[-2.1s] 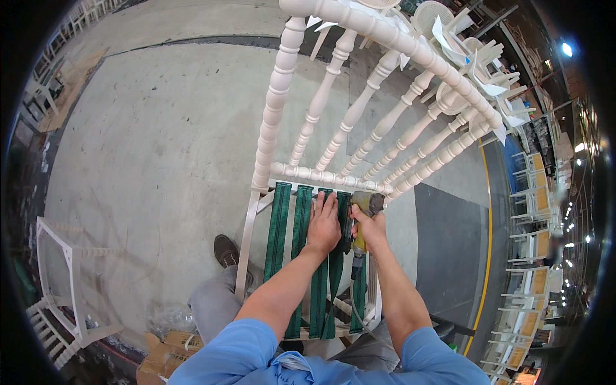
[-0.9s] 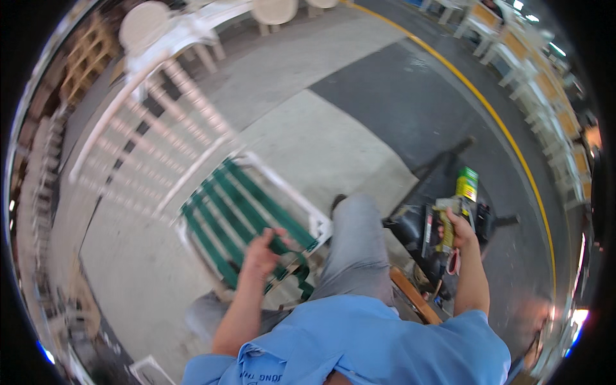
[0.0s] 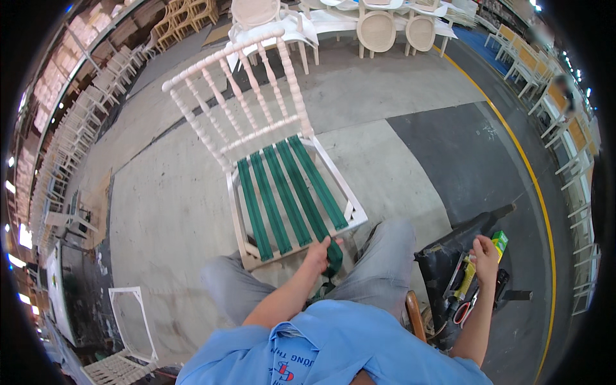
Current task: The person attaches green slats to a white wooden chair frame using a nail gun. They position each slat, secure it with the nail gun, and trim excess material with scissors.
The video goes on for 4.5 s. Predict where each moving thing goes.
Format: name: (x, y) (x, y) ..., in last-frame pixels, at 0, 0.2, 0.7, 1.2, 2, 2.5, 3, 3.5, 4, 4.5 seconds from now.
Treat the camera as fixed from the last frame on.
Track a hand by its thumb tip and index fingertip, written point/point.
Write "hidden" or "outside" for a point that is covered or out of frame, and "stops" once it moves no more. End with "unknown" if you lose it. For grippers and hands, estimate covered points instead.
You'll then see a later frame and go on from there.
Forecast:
long green webbing strap: (333, 252) (333, 245) (337, 255) (332, 252) (331, 244) (326, 237) (326, 250) (328, 264) (330, 255) (322, 242)
left hand: (327, 234)/(337, 237) (329, 225)/(338, 228) (345, 258)/(354, 266) (336, 256)/(332, 257) (331, 236)/(326, 212) (331, 238)/(326, 215) (319, 255)/(326, 256) (320, 246)/(326, 248) (320, 232)/(326, 231) (318, 228)/(323, 226)
right hand: (474, 240)/(475, 237) (429, 225)/(426, 222) (326, 239)/(327, 246) (327, 244)/(333, 244) (335, 233)/(324, 245) (333, 215)/(320, 216) (339, 222)/(329, 223) (347, 234)/(339, 235) (345, 235)/(339, 237) (425, 254)/(424, 256)

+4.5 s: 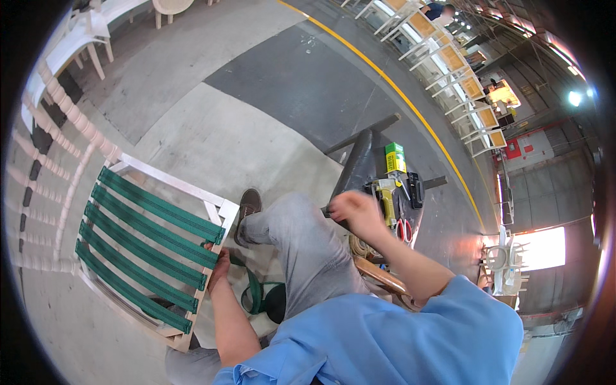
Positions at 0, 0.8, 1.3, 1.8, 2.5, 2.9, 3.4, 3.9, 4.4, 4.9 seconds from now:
yellow pneumatic nail gun: (386, 199) (349, 202) (237, 251) (235, 258) (263, 242) (259, 250) (233, 253) (230, 262) (302, 217) (389, 200)
long green webbing strap: (216, 260) (221, 246) (225, 241) (226, 240) (235, 247) (230, 283) (201, 269) (201, 272) (210, 278) (216, 270)
left hand: (199, 249)/(203, 244) (200, 245)/(203, 238) (203, 242)/(211, 235) (201, 242)/(209, 239) (239, 267)/(239, 261) (219, 268)/(227, 263) (184, 249)/(196, 246) (184, 248)/(195, 247) (199, 256)/(204, 252) (221, 275)/(207, 265)
right hand: (338, 208)/(336, 209) (335, 207)/(330, 188) (227, 262)/(236, 255) (226, 269)/(236, 264) (248, 243)/(255, 241) (243, 252)/(252, 251) (223, 260)/(231, 254) (222, 268)/(229, 258) (295, 208)/(298, 202) (382, 184)/(377, 188)

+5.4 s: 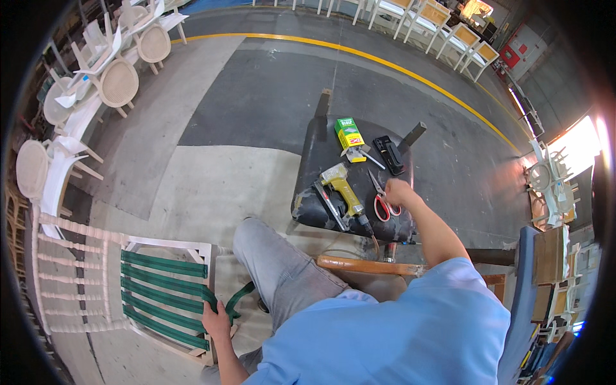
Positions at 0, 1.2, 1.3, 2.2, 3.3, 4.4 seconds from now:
red-handled scissors: (383, 200) (218, 262) (219, 265) (327, 195) (382, 202) (382, 202)
long green webbing strap: (219, 303) (196, 308) (195, 309) (190, 312) (216, 346) (235, 318)
left hand: (219, 300)/(206, 296) (180, 302)/(188, 301) (180, 302)/(189, 302) (175, 314)/(178, 308) (241, 384)/(230, 371) (209, 343)/(212, 340)
right hand: (378, 201)/(387, 191) (223, 264)/(209, 264) (221, 265)/(209, 266) (320, 206)/(328, 187) (226, 314)/(215, 309) (207, 305)/(210, 313)

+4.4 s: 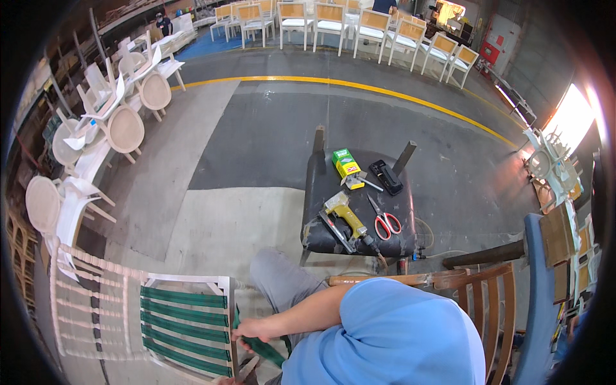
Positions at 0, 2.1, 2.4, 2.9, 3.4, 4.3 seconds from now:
white wooden chair frame: (149, 322) (194, 330) (197, 336) (193, 340) (206, 346) (202, 345)
long green webbing strap: (256, 344) (267, 303) (263, 307) (263, 317) (270, 324) (243, 330)
left hand: (231, 369)/(234, 367) (241, 330)/(249, 322) (256, 344)/(259, 345) (236, 351)/(216, 356) (253, 369)/(234, 367) (217, 343)/(226, 329)
right hand: (228, 333)/(231, 340) (248, 273)/(248, 278) (244, 293)/(244, 292) (244, 310)/(248, 314) (252, 316)/(252, 321) (229, 314)/(236, 325)

